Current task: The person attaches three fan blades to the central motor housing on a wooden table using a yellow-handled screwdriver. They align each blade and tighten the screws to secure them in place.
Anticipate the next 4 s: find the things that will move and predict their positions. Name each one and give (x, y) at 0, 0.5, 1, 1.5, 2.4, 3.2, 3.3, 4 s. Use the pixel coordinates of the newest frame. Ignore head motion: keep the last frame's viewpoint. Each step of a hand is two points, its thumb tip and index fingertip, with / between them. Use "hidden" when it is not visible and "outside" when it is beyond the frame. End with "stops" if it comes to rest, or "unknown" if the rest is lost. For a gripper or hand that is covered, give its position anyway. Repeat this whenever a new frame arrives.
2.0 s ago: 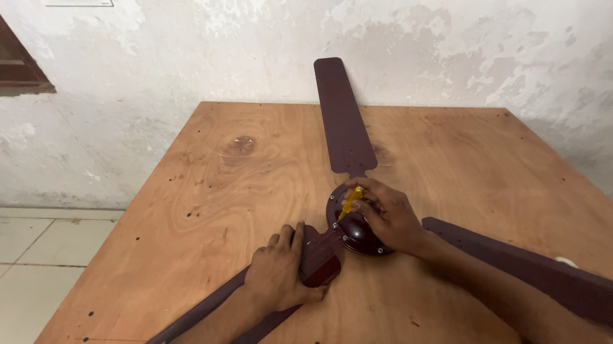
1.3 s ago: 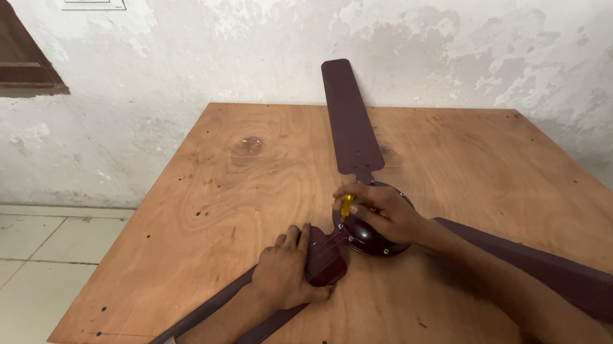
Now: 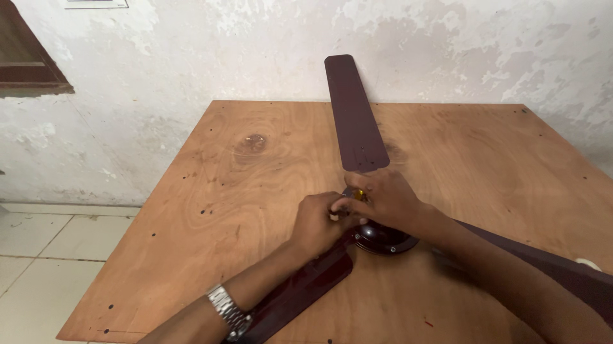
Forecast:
yellow-handled screwdriver: (357, 197) (354, 201) (347, 200) (348, 197) (370, 218) (370, 217) (371, 217) (361, 209)
left hand: (361, 219)/(348, 212) (357, 214)/(355, 206) (348, 210)/(348, 204) (348, 210)/(355, 202) (361, 230)/(364, 221) (370, 229)/(366, 216) (366, 229)/(366, 218) (362, 225)/(362, 214)
right hand: (334, 208)/(359, 195) (360, 205)/(348, 194) (345, 207)/(345, 194) (345, 205)/(348, 188) (364, 228)/(369, 210) (371, 221)/(368, 206) (371, 220)/(367, 206) (356, 214)/(365, 203)

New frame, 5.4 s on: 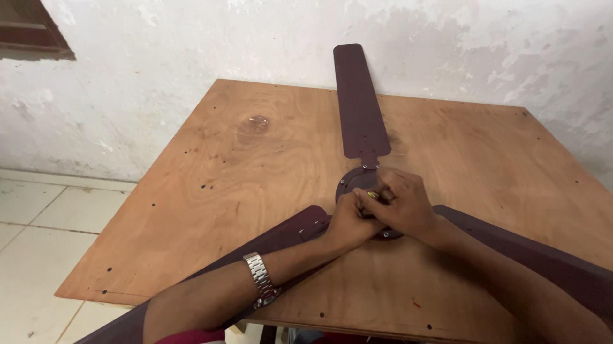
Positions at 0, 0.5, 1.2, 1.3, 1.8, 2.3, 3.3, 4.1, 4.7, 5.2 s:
yellow-handled screwdriver: (371, 196) (369, 208) (372, 197) (374, 199) (372, 196) (372, 199) (380, 267) (382, 282) (374, 279) (373, 279)
left hand: (390, 217)/(388, 210) (378, 227)/(373, 223) (375, 226)/(367, 213) (376, 228)/(369, 212) (393, 220)/(384, 205) (387, 218)/(383, 218) (370, 251)/(373, 237) (385, 255)/(390, 237) (385, 229)/(389, 206) (383, 232)/(390, 205)
right hand: (359, 192)/(384, 191) (375, 214)/(356, 207) (374, 202)/(363, 190) (376, 204)/(367, 192) (373, 203)/(369, 187) (364, 208)/(374, 191) (358, 272)/(350, 242) (357, 279)/(341, 264) (355, 266)/(335, 261) (357, 267)/(336, 261)

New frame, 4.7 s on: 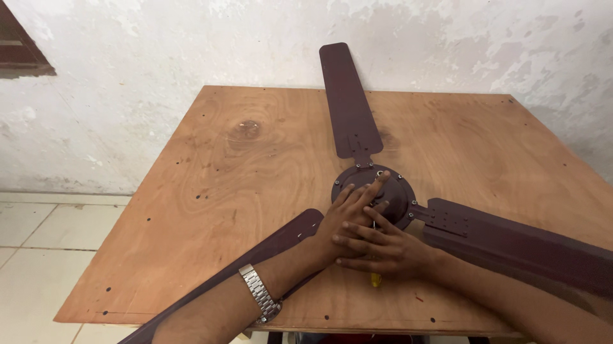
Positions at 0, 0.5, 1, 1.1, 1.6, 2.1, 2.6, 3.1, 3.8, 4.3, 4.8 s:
yellow-handled screwdriver: (375, 277) (374, 277) (375, 279) (375, 279) (397, 244) (387, 220) (417, 198) (436, 187) (404, 212) (399, 221) (401, 209)
left hand: (382, 226)/(385, 202) (380, 229)/(386, 201) (369, 224)/(373, 210) (367, 223)/(372, 212) (368, 226)/(378, 215) (298, 154)/(299, 141) (317, 169)/(325, 150) (326, 167)/(332, 141) (366, 237)/(385, 226) stops
right hand: (355, 265)/(335, 261) (357, 266)/(336, 262) (355, 266)/(336, 261) (354, 264)/(337, 260) (377, 229)/(362, 221) (370, 215)/(358, 195) (395, 202)/(394, 188) (428, 187)/(432, 180) (412, 220)/(414, 194) (407, 223)/(402, 205) (409, 207)/(412, 189)

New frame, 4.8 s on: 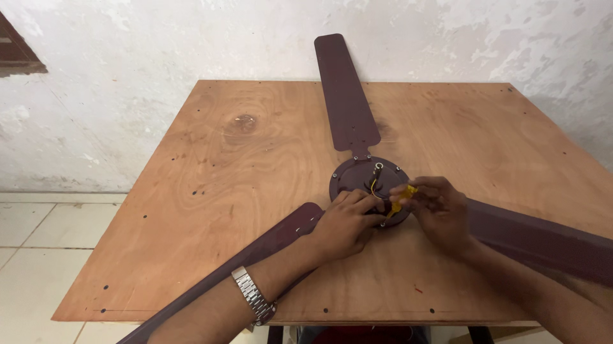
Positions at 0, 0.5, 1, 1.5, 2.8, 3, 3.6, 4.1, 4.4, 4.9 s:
yellow-handled screwdriver: (400, 202) (401, 203) (401, 204) (402, 206) (400, 204) (398, 200) (393, 203) (399, 198) (382, 188) (360, 181)
left hand: (370, 231)/(383, 221) (397, 213)/(410, 186) (407, 206)/(413, 192) (399, 216)/(405, 193) (400, 219)/(397, 201) (398, 215)/(397, 197) (399, 220)/(392, 201) (400, 219)/(396, 201) (391, 204)/(379, 193) (378, 189)/(369, 182)
right hand: (408, 199)/(411, 181) (406, 204)/(396, 184) (398, 214)/(397, 198) (397, 217)/(392, 205) (393, 219)/(388, 211) (392, 222)/(388, 214) (394, 219)/(388, 211) (394, 217)/(389, 210) (391, 226)/(386, 216) (390, 221)/(385, 214)

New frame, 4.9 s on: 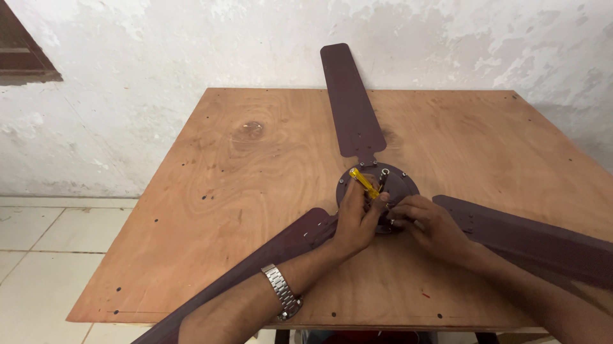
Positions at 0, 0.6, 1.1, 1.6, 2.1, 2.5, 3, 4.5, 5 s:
yellow-handled screwdriver: (367, 186) (339, 162) (337, 158) (341, 157) (341, 155) (341, 154) (343, 154) (340, 159) (340, 162)
left hand: (384, 194)/(375, 187) (353, 162)/(348, 156) (342, 166)/(341, 153) (343, 169)/(340, 154) (345, 170)/(343, 159) (345, 171)/(344, 160) (346, 172)/(345, 161) (344, 171)/(341, 162) (347, 165)/(342, 162)
right hand: (396, 226)/(391, 219) (403, 260)/(379, 253) (399, 259)/(380, 255) (400, 261)/(380, 255) (396, 262)/(379, 255) (396, 263)/(379, 255) (397, 264)/(381, 253) (327, 136)/(345, 137) (329, 138)/(345, 144)

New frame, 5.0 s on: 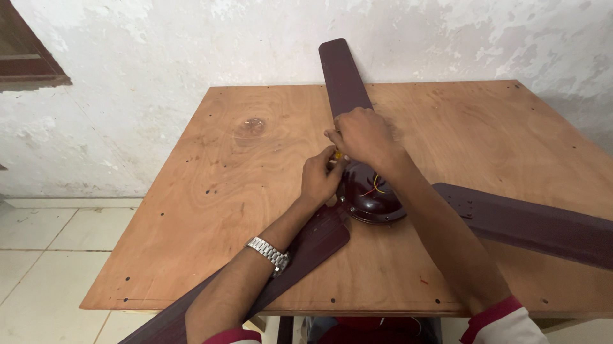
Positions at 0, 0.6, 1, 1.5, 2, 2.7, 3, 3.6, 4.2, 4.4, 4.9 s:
left hand: (346, 157)/(341, 155) (340, 155)/(342, 158) (345, 159)/(341, 154) (342, 164)/(344, 151) (339, 168)/(342, 156) (342, 170)/(343, 161) stops
right hand: (327, 131)/(344, 137) (328, 132)/(347, 144) (336, 139)/(347, 139) (351, 156)/(343, 139) (348, 139)/(345, 134) stops

